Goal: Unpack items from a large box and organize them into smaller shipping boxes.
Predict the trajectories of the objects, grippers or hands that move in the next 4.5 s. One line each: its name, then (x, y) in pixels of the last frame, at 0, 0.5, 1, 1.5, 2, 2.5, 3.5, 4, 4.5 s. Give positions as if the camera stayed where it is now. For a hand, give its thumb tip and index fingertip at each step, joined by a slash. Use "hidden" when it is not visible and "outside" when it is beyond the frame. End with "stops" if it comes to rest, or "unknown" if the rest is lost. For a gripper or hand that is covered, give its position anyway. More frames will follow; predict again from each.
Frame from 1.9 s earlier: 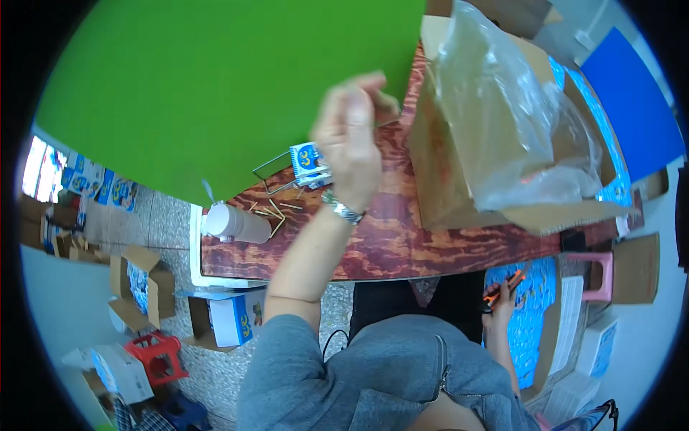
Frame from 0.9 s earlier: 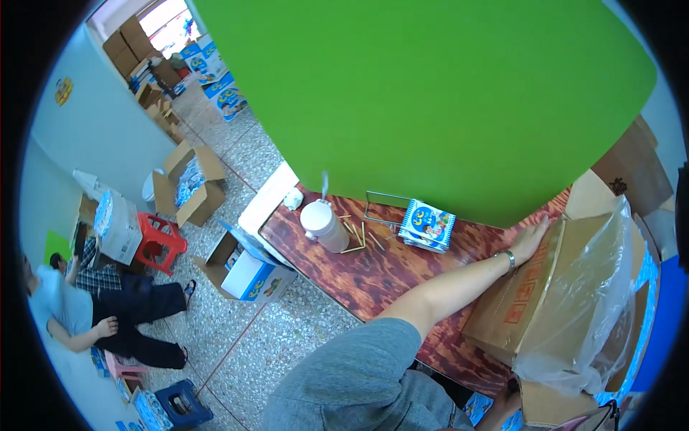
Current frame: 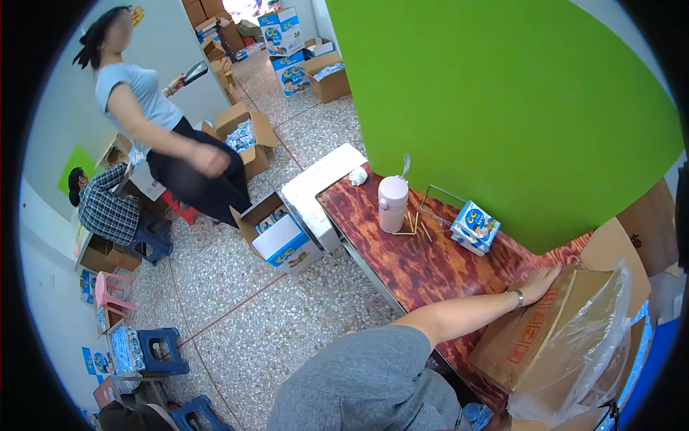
orange and black utility knife: hidden hidden outside outside (475, 395) (482, 394) (488, 385) (496, 391) (481, 392)
large open cardboard box: (560, 329) (571, 337) (570, 348) (564, 351) (560, 354) (561, 353) (559, 347) (559, 341) (556, 336)
left hand: (559, 264)/(555, 275) (544, 272)/(550, 246) (549, 311)/(555, 308) (555, 293)/(554, 283) (555, 293)/(550, 277) (556, 285)/(551, 286) (534, 269)/(532, 259) (517, 255)/(516, 251) (506, 273)/(511, 270)
right hand: (545, 317)/(545, 306) (548, 410)/(556, 401) outside outside (468, 410)/(485, 396) (467, 407)/(487, 389) (476, 396)/(496, 384) (488, 408)/(503, 390) (474, 409)/(487, 392)

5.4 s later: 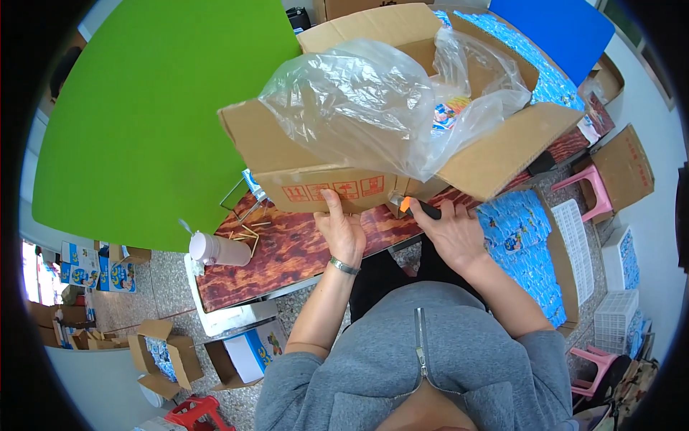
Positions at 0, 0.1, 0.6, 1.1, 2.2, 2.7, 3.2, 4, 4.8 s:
orange and black utility knife: (419, 208) (422, 212) (422, 208) (434, 215) (433, 218) (454, 206) (470, 194) (514, 164) (528, 141)
large open cardboard box: (398, 119) (396, 121) (399, 122) (399, 120) (392, 132) (399, 136) (392, 135) (377, 142) (383, 123)
left hand: (325, 190)/(327, 182) (321, 193)/(323, 184) (325, 199)/(328, 188) (321, 203)/(326, 190) (316, 207)/(323, 196) (300, 202)/(305, 192) (287, 206)/(293, 193) (281, 206)/(282, 195) (298, 202)/(273, 194)
right hand: (439, 224)/(416, 200) (443, 230)/(420, 208) (434, 225)/(420, 205) (453, 226)/(430, 207) (454, 230)/(448, 214) (447, 221)/(436, 197) (464, 208)/(455, 183) (511, 174)/(507, 153) (526, 159)/(524, 141)

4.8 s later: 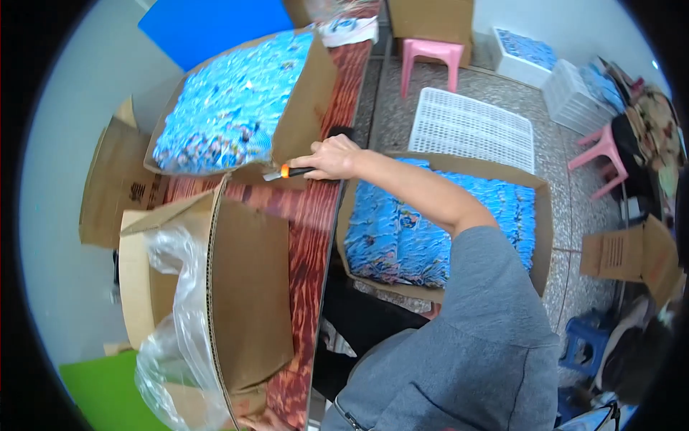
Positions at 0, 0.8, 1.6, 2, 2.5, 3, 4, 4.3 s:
orange and black utility knife: (295, 170) hidden (299, 218) stops
large open cardboard box: (221, 291) (232, 290) (220, 303) (212, 304) (216, 292) (225, 279) stops
cardboard panel with red print: hidden hidden (231, 349) (223, 365) (232, 347) (216, 346) (205, 319) (201, 333)
left hand: (242, 407)/(234, 404) (257, 383)/(255, 371) (282, 364)/(272, 362) unknown
right hand: (314, 185)/(292, 174) (308, 221)/(298, 204) (240, 378)/(230, 385) (252, 373)/(245, 386) (262, 390)/(255, 403) (226, 362)/(227, 381) (204, 339)/(186, 350) (217, 370)/(208, 396)

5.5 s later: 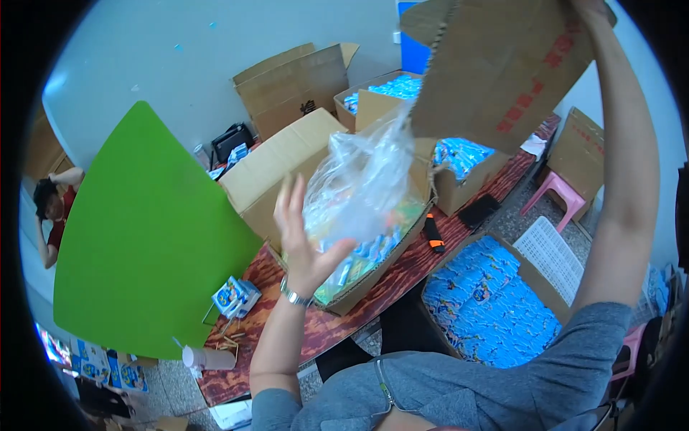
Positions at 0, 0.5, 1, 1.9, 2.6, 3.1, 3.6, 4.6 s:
clear plastic liner bag: (361, 194) (361, 194) (361, 194) (361, 194) (359, 219) (351, 228) (356, 250) (335, 245)
cardboard panel with red print: hidden (556, 167) (558, 257) hidden hidden hidden hidden hidden
left hand: (353, 233)/(302, 183) (456, 145)/(446, 124) (439, 220)/(450, 204) (329, 230)/(321, 212) (374, 283)/(372, 265) (379, 285)/(374, 281) (308, 323)/(309, 312) (270, 298)/(263, 261)

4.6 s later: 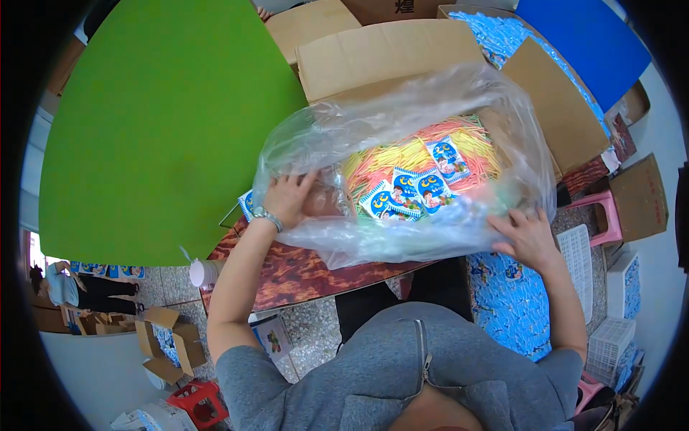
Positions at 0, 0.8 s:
clear plastic liner bag: (409, 172) (415, 186)
left hand: (312, 213)/(316, 167) (338, 283)/(342, 263)
right hand: (499, 250)/(493, 216) (503, 273)/(495, 258)

